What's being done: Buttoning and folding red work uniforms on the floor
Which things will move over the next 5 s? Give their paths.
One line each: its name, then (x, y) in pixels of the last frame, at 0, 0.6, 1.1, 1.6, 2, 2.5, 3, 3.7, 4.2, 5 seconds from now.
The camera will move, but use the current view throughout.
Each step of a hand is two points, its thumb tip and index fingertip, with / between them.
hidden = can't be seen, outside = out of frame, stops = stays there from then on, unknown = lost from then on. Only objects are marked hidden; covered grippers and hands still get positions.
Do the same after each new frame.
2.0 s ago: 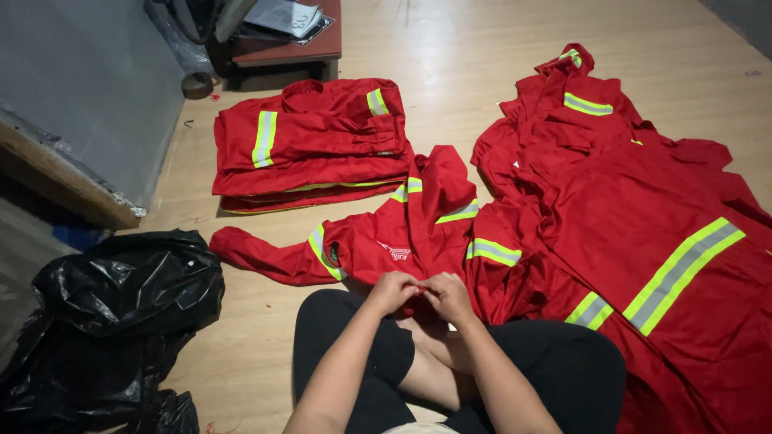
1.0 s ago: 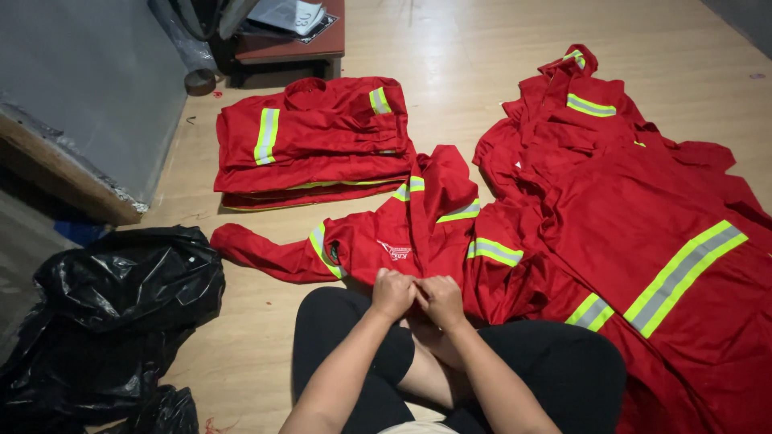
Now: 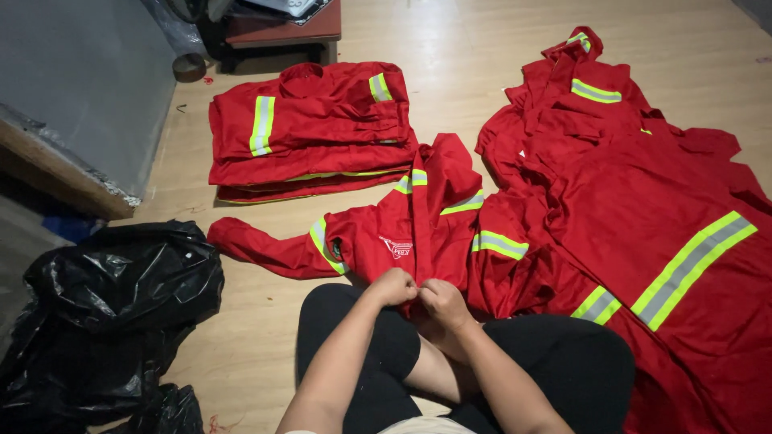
left hand: (416, 292)/(415, 291) (432, 299)/(430, 264) (408, 292)/(412, 290) (412, 300)/(413, 297) (403, 281)/(414, 280) (409, 305)/(418, 309) (400, 260)/(398, 258) (396, 266)/(397, 261) (398, 262)/(399, 260) (403, 265)/(399, 270)
right hand: (417, 290)/(423, 293) (422, 285)/(426, 274) (437, 236)/(437, 236) (449, 213)/(444, 215) (457, 264)/(463, 260) (501, 251)/(497, 250) (415, 292)/(418, 287) (412, 291)/(410, 288) (411, 298)/(412, 295) (433, 256)/(433, 258)

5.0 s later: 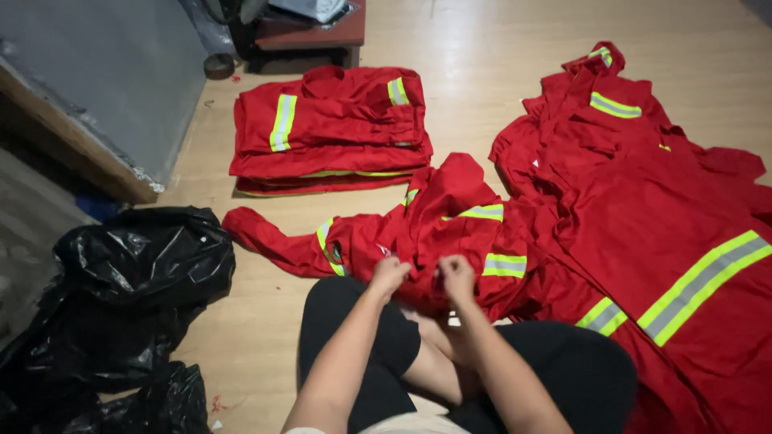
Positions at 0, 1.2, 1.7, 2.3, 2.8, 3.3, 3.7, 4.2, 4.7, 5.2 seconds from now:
left hand: (409, 267)/(406, 271) (422, 289)/(421, 289) (428, 287)/(419, 286) (427, 281)/(425, 277) (427, 280)/(424, 276) (425, 280)/(422, 276) (423, 283)/(424, 281) (424, 283)/(426, 282) (418, 284)/(422, 278) (420, 284)/(422, 285)
right hand: (440, 259)/(440, 262) (426, 284)/(426, 287) (429, 287)/(426, 291) (427, 283)/(429, 289) (426, 280)/(427, 285) (422, 284)/(423, 290) (422, 284)/(425, 293) (426, 283)/(427, 289) (425, 280)/(423, 284) (424, 284)/(419, 283)

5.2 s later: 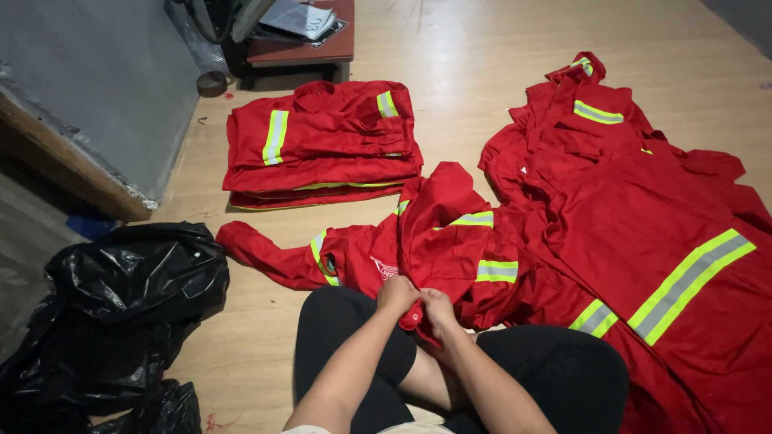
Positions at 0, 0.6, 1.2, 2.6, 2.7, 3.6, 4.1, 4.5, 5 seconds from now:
left hand: (414, 290)/(417, 290) (422, 288)/(416, 291) (421, 291)/(418, 293) (423, 291)/(421, 296) (422, 287)/(419, 291) (413, 272)/(404, 269) (414, 268)/(407, 265) stops
right hand: (419, 290)/(414, 290) (422, 285)/(418, 288) (420, 282)/(423, 279) (428, 285)/(439, 288) (425, 283)/(434, 286) (403, 311)/(410, 314) (421, 280)/(423, 273) (429, 283)/(426, 286) (436, 262)/(438, 260)

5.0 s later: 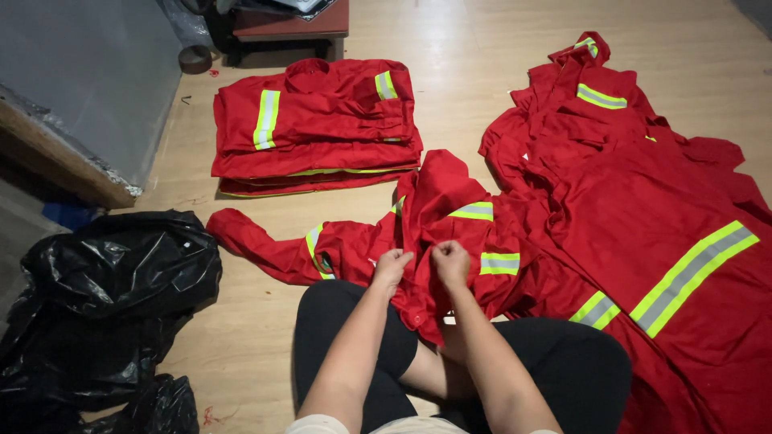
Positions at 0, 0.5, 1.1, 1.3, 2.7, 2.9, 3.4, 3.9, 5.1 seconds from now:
left hand: (414, 253)/(412, 253) (422, 262)/(416, 255) (420, 260)/(418, 254) (419, 259)/(418, 254) (411, 260)/(411, 256) (412, 261)/(413, 258) (415, 261)/(416, 257) (418, 263)/(415, 265) (421, 275)/(420, 269)
right hand: (435, 249)/(438, 247) (422, 257)/(423, 254) (423, 258)/(425, 255) (424, 257)/(426, 255) (414, 253)/(413, 252) (416, 254)/(416, 255) (418, 254)/(419, 255) (421, 255)/(428, 248) (423, 262)/(425, 262)

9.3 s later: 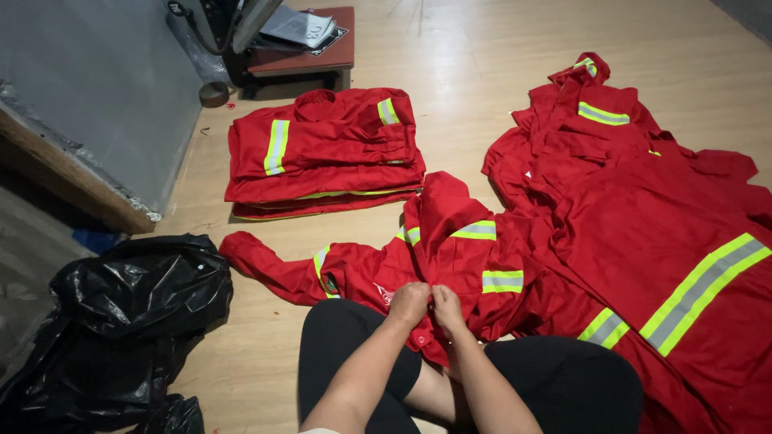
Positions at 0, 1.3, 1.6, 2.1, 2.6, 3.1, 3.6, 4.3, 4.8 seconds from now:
left hand: (425, 293)/(425, 294) (430, 288)/(431, 288) (426, 290)/(425, 293) (426, 288)/(427, 291) (415, 274)/(414, 279) (415, 275)/(410, 272) (416, 290)/(415, 263) (422, 280)/(421, 278) (428, 278)/(424, 274)
right hand: (433, 286)/(428, 294) (434, 281)/(430, 288) (432, 285)/(429, 291) (426, 290)/(430, 296) (418, 321)/(422, 314) (419, 282)/(437, 289) (441, 288)/(457, 281) (446, 310)/(440, 315) (440, 313)/(434, 310)

